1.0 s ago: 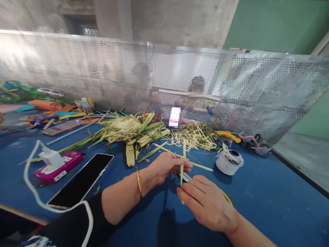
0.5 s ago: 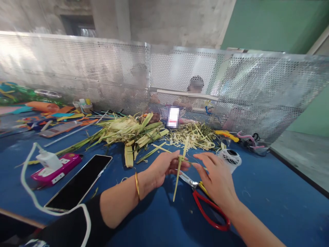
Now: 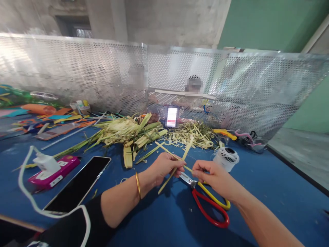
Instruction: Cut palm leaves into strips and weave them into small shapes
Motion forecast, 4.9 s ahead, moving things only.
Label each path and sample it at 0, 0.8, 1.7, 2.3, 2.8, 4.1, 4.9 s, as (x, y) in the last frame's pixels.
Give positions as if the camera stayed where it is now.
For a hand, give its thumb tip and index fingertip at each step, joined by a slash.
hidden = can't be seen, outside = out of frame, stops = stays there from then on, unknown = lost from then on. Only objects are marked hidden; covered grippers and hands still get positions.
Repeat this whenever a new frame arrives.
crossed woven palm leaf strips: (180, 163) (186, 174) (193, 184) (191, 174) (181, 159) (181, 159) (183, 163)
left hand: (188, 163)/(185, 167) (192, 176)/(190, 181) (201, 189)/(197, 198) (195, 175)/(192, 183) (189, 162)/(188, 164) (184, 158)/(185, 163) (189, 163)/(187, 169)
right hand: (191, 172)/(197, 179) (196, 156)/(200, 171) (189, 164)/(191, 169) (191, 160)/(197, 172) (182, 179)/(174, 174) (194, 159)/(192, 178) (184, 172)/(192, 181)

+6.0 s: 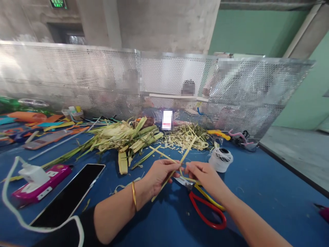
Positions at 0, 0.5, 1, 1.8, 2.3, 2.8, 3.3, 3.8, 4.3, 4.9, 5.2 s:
crossed woven palm leaf strips: (179, 165) (183, 176) (178, 164) (183, 158) (183, 172) (174, 162) (181, 165) (181, 165) (176, 162) (186, 186) (185, 188)
left hand: (183, 165)/(182, 166) (190, 179)/(187, 185) (182, 164)/(181, 168) (179, 163)/(185, 157) (188, 169)/(190, 172) (178, 160)/(180, 161) (183, 165)/(186, 164) (184, 167)/(188, 169) (178, 160)/(182, 163) (194, 183)/(195, 198) (191, 185)/(194, 198)
right hand: (184, 165)/(187, 177) (185, 167)/(184, 174) (180, 169)/(183, 178) (196, 157)/(195, 163) (191, 162)/(190, 166) (183, 171)/(191, 182) (184, 168)/(180, 170) (181, 171)/(177, 177) (192, 161)/(191, 174) (186, 169)/(184, 169) (187, 166)/(189, 172)

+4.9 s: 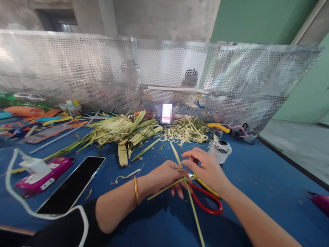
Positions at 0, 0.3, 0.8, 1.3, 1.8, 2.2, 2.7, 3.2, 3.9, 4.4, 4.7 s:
crossed woven palm leaf strips: (184, 176) (182, 178) (174, 160) (173, 158) (179, 161) (181, 162) (173, 156) (182, 160) (175, 153) (176, 155) (179, 159)
left hand: (192, 174)/(193, 187) (189, 175)/(191, 187) (175, 154)/(181, 156) (175, 153)/(181, 155) (182, 155)/(186, 163) (182, 163)/(186, 164) (178, 155)/(179, 157) (187, 165)/(187, 169) (180, 154)/(179, 159) (181, 156)/(182, 160) (185, 161)/(185, 165)
right hand: (184, 160)/(183, 160) (185, 158)/(186, 163) (178, 167)/(179, 172) (173, 173)/(168, 173) (183, 159)/(185, 164) (183, 161)/(188, 164) (182, 161)/(179, 161) (185, 158)/(186, 166) (184, 159)/(186, 161) (187, 152)/(186, 157) (191, 151)/(189, 160)

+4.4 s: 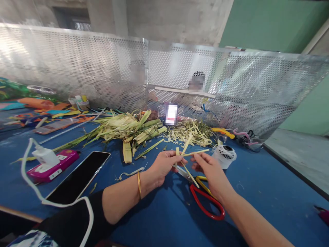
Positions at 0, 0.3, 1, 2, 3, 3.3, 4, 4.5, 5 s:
crossed woven palm leaf strips: (181, 156) (184, 161) (186, 160) (186, 161) (188, 170) (193, 172) (194, 179) (186, 165) (182, 160)
left hand: (186, 158)/(187, 162) (190, 163)/(189, 167) (192, 161)/(190, 169) (190, 160)/(189, 168) (192, 169)/(190, 179) (198, 176)/(192, 184) (199, 186)/(193, 193) (192, 170)/(190, 175) (187, 165)/(183, 170)
right hand: (193, 154)/(191, 159) (198, 153)/(194, 162) (191, 161)/(196, 173) (192, 162)/(197, 174) (188, 162)/(188, 169) (192, 159)/(197, 167) (196, 153)/(196, 158) (192, 162)/(191, 169) (179, 177)/(177, 178)

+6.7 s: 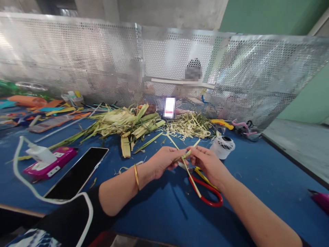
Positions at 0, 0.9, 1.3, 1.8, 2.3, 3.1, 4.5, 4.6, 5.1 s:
crossed woven palm leaf strips: (184, 156) (190, 171) (183, 155) (187, 164) (180, 150) (178, 148) (182, 154) (185, 157) (180, 151)
left hand: (190, 151)/(187, 162) (197, 172)/(195, 182) (187, 148)/(190, 160) (194, 164)/(193, 171) (185, 152)/(185, 154) (185, 147)/(183, 151) (187, 152)/(187, 156) (190, 158)/(190, 160) (187, 149)/(184, 155)
right hand: (190, 147)/(190, 154) (186, 154)/(188, 161) (205, 138)/(203, 141) (189, 148)/(187, 155) (179, 166)/(170, 161) (188, 154)/(186, 163) (189, 149)/(186, 155) (187, 151)/(185, 156) (187, 153)/(185, 155)

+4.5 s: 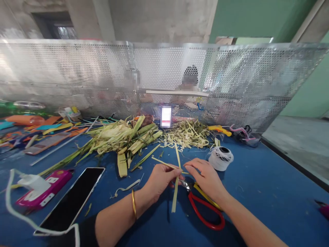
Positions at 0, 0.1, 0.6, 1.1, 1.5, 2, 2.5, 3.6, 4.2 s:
crossed woven palm leaf strips: (179, 172) (183, 175) (177, 169) (178, 167) (185, 184) (176, 164) (178, 158) (180, 180) (177, 174)
left hand: (184, 170)/(184, 174) (187, 177)/(188, 178) (183, 167)/(181, 173) (180, 163)/(180, 170) (193, 186)/(189, 189) (182, 168)/(181, 168) (179, 165)/(181, 159) (189, 180)/(188, 185) (181, 165)/(184, 177)
right hand: (186, 166)/(184, 171) (185, 168)/(183, 173) (185, 170)/(183, 172) (192, 165)/(184, 164) (183, 172)/(186, 179) (185, 181)/(173, 180) (189, 176)/(184, 178) (193, 173)/(188, 164) (183, 178)/(180, 184)

